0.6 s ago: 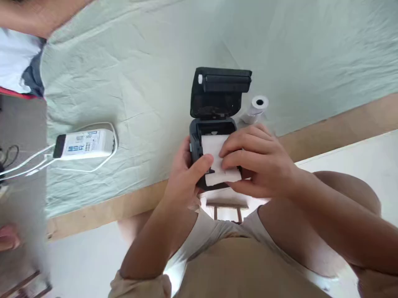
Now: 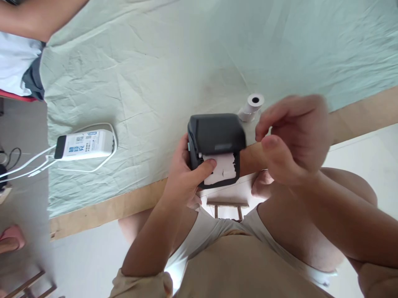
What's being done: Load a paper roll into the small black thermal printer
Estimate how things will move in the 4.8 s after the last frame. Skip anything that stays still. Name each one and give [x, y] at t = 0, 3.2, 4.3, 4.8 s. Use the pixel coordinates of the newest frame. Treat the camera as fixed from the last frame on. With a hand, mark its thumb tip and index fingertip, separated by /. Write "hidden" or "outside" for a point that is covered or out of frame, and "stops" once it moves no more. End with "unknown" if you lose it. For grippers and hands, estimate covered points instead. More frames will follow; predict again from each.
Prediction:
thin paper roll with wide black core: [220, 168] [332, 70] hidden [284, 90]
white paper roll with narrow core: [251, 107] [251, 107] [251, 107] [253, 117]
right hand: [250, 137]/[261, 132] [340, 52]/[311, 61] [245, 118]/[252, 85] [243, 124]/[238, 108]

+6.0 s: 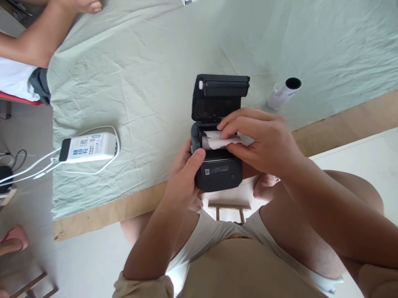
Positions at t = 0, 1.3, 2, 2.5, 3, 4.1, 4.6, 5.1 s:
small black thermal printer: [217, 149] [217, 153] [218, 156] [219, 158] [215, 144] [221, 152] [217, 154] [216, 156]
white paper roll with narrow core: [219, 140] [223, 175] [223, 178] [224, 180] [219, 166] [225, 173] [224, 174] [221, 179]
left hand: [208, 140]/[206, 136] [216, 150]/[204, 134] [210, 150]/[209, 137] [210, 152]/[211, 138] unknown
right hand: [229, 137]/[224, 143] [223, 154]/[218, 120] [229, 147]/[217, 126] [234, 144]/[217, 128] [221, 159]/[214, 126] [223, 147]/[218, 122] [221, 151]/[215, 122] [226, 172]/[215, 125]

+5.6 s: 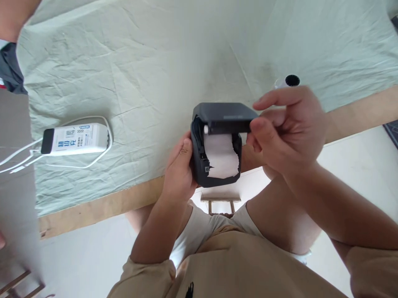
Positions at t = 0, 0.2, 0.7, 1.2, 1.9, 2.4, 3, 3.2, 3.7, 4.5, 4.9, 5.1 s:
thin paper roll with wide black core: [287, 84] [287, 84] [287, 84] [287, 84] [279, 97] [288, 108] [219, 145] [218, 152] [219, 155] [223, 173] [222, 168] [223, 170]
white paper roll with narrow core: [220, 151] [218, 147] [282, 103] [247, 117] stops
left hand: [191, 132]/[201, 137] [185, 131]/[204, 133] [206, 144]/[204, 131] [207, 145]/[203, 133] [206, 146]/[204, 136] [204, 144]/[205, 131] [203, 145]/[203, 131] [204, 146]/[203, 136] [219, 159]/[201, 134] [209, 154]/[203, 133] [193, 139]/[200, 133] [182, 136]/[197, 138]
right hand: [247, 124]/[247, 116] [232, 126]/[236, 130] [266, 107]/[258, 89] [235, 123]/[240, 112] [271, 107]/[270, 85] [248, 133]/[263, 108] [225, 139]/[225, 149] [223, 158]/[227, 170] [243, 140]/[242, 131] [227, 151]/[257, 155] [225, 145]/[253, 157] [227, 149]/[255, 155]

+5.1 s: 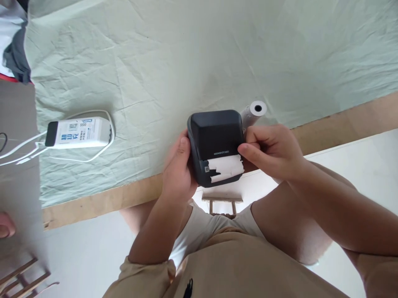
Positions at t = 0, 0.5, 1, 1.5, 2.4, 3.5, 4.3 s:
small black thermal printer: [216, 147] [220, 139] [220, 136] [219, 139] [220, 139] [217, 140] [219, 137]
thin paper roll with wide black core: [226, 168] [222, 147] [235, 142] [312, 93] [290, 90] stops
white paper roll with narrow core: [253, 113] [253, 113] [253, 113] [253, 113] [252, 118] [222, 138] [222, 152]
left hand: [184, 131]/[200, 134] [193, 126]/[206, 131] [201, 131]/[210, 135] [198, 130]/[207, 131] [197, 130]/[209, 131] [202, 138]/[210, 126] [226, 162]/[197, 121]
right hand: [231, 147]/[261, 154] [249, 118]/[278, 134] [244, 143]/[236, 128] [280, 97]/[294, 93] [250, 127]/[238, 108] [237, 136]/[235, 141] [248, 133]/[268, 74]

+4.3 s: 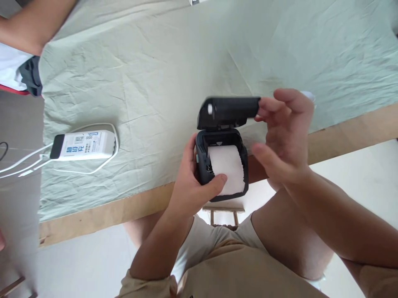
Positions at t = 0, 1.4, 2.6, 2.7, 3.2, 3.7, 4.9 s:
small black thermal printer: [223, 151] [226, 157] [226, 160] stops
white paper roll with narrow core: [225, 165] [236, 183] stops
left hand: [229, 176]/[200, 134] [222, 156]/[217, 145] [222, 159]/[219, 148] [222, 159]/[220, 149] [222, 157]/[222, 149] [222, 157]/[220, 144] [212, 149]/[217, 146]
right hand: [250, 148]/[268, 99] [233, 160]/[228, 129] [234, 162]/[227, 131] [233, 162]/[226, 131] [234, 160]/[225, 130] [233, 162]/[226, 132] [233, 168]/[226, 133]

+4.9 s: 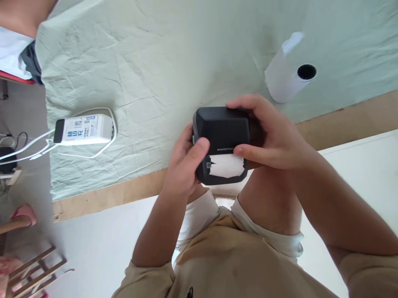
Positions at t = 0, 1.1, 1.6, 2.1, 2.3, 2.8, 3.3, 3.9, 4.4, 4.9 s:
small black thermal printer: [221, 143] [222, 132] stops
thin paper roll with wide black core: [291, 80] [291, 80] [291, 80] [291, 80] [291, 80] [277, 99] [288, 92] [283, 95] [229, 130] [222, 133]
white paper roll with narrow core: [226, 166] [226, 142] [290, 108] [395, 49] [348, 60] stops
left hand: [204, 128]/[213, 127] [195, 120]/[209, 130] [190, 123]/[208, 127] [191, 123]/[207, 127] [190, 123]/[208, 126] [190, 124]/[209, 128] [189, 122]/[207, 127] [190, 123]/[207, 126] [205, 125]/[215, 127] [206, 125]/[215, 130]
right hand: [229, 150]/[222, 111] [239, 115]/[242, 117] [293, 113]/[271, 88] [329, 68]/[358, 44] [320, 77]/[364, 27] [268, 113]/[271, 79] [274, 108]/[281, 75] [270, 111]/[273, 79] [243, 135]/[234, 132] [229, 137]/[222, 133]

